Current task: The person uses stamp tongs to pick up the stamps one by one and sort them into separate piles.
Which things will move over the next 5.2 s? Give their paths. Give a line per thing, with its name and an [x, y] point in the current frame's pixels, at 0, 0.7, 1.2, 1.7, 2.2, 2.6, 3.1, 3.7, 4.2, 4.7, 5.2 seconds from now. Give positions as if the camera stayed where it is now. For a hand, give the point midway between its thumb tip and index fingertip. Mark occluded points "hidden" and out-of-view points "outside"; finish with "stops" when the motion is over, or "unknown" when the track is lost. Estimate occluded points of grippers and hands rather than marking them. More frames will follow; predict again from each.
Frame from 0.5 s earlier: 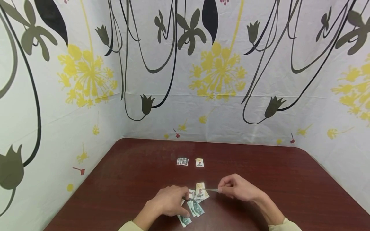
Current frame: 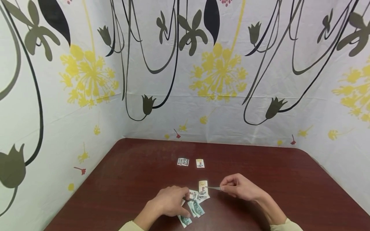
metal stamp tongs: [216, 188] [218, 186] [219, 184] [220, 182] [221, 179] [220, 175] [220, 173] [218, 171] [217, 169] [217, 167] [217, 163]
yellow and white portrait stamp: [203, 188] [205, 185] [206, 184] [207, 181] [208, 178] [208, 175] [207, 173] [207, 171] [205, 169] [206, 166] [206, 164]
left hand: [192, 209] [193, 200] [183, 198] [180, 205] stops
right hand: [225, 190] [226, 187] [227, 186] [228, 184] [229, 181] [228, 177] [228, 175] [225, 172] [224, 169] [224, 168] [224, 164]

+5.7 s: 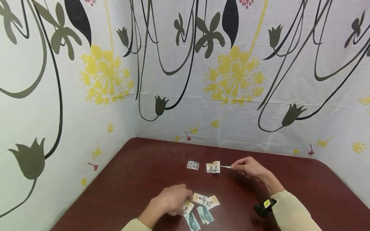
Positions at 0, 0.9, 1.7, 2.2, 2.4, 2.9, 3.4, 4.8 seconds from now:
metal stamp tongs: [227, 167] [224, 166] [224, 167] [225, 166] [226, 167] [227, 168] [232, 170] [210, 195]
right hand: [235, 168] [231, 167] [231, 168] [233, 167] [233, 168] [235, 171] [241, 173] [220, 198]

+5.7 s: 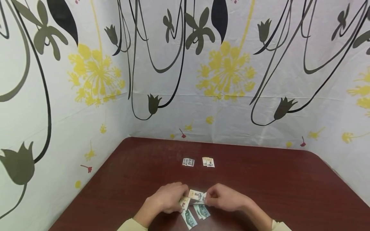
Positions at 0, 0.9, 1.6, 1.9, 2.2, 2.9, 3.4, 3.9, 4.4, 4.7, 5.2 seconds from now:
metal stamp tongs: [201, 203] [199, 203] [198, 202] [199, 200] [201, 199] [206, 194] [212, 191] [216, 188] [219, 185] [221, 185] [223, 183]
yellow and white portrait stamp: [184, 204] [184, 204] [185, 202] [186, 200] [188, 199] [193, 194] [199, 190] [203, 187] [206, 184] [208, 183] [210, 181]
left hand: [187, 205] [188, 205] [188, 205] [188, 204] [188, 203] [188, 201] [189, 202] [192, 200] [195, 196] [197, 196] [200, 197]
right hand: [210, 205] [209, 206] [209, 203] [210, 202] [211, 201] [216, 197] [221, 194] [226, 191] [229, 189] [231, 188] [232, 186]

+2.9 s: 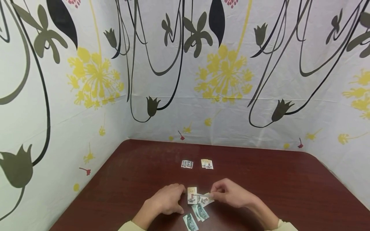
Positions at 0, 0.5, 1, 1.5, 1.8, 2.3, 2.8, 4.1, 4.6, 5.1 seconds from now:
metal stamp tongs: [205, 196] [211, 192] [215, 189] [218, 187] [220, 186] [222, 184] [223, 183] [224, 183] [224, 187] [224, 187]
yellow and white portrait stamp: [192, 196] [197, 191] [202, 188] [205, 186] [207, 185] [209, 182] [210, 181] [210, 187] stops
left hand: [187, 203] [188, 203] [191, 201] [194, 198] [196, 197] [199, 198] [198, 199] [201, 200] [204, 201] [204, 203]
right hand: [215, 198] [220, 195] [225, 192] [228, 190] [229, 189] [231, 187] [232, 186] [235, 186] [235, 190] [236, 191]

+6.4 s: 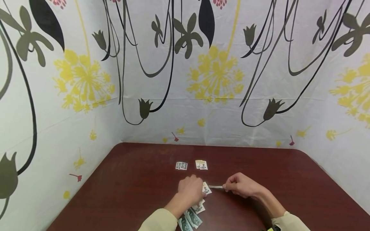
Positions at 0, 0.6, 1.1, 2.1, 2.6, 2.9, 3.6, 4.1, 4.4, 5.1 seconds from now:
metal stamp tongs: [217, 187] [218, 187] [217, 188] [219, 185] [220, 181] [222, 179] [222, 174] [222, 173] [221, 172] [219, 167]
yellow and white portrait stamp: [206, 189] [206, 189] [206, 190] [207, 186] [208, 181] [209, 178] [210, 173] [210, 171] [210, 170] [208, 165]
left hand: [205, 193] [205, 192] [205, 192] [201, 208] [200, 209] stops
right hand: [229, 190] [229, 190] [228, 191] [229, 188] [230, 185] [231, 182] [230, 177] [229, 176] [228, 175] [226, 170]

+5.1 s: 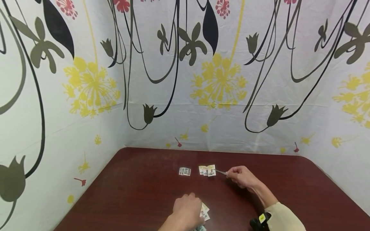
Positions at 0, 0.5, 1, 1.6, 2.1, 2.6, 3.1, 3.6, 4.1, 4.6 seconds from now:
metal stamp tongs: [223, 173] [220, 171] [220, 171] [223, 173] [222, 180] [222, 181] [222, 190] [219, 202] [218, 206] [218, 208]
right hand: [230, 176] [227, 174] [227, 174] [231, 176] [232, 183] [233, 186] [231, 194] [229, 205] [229, 210] [229, 212]

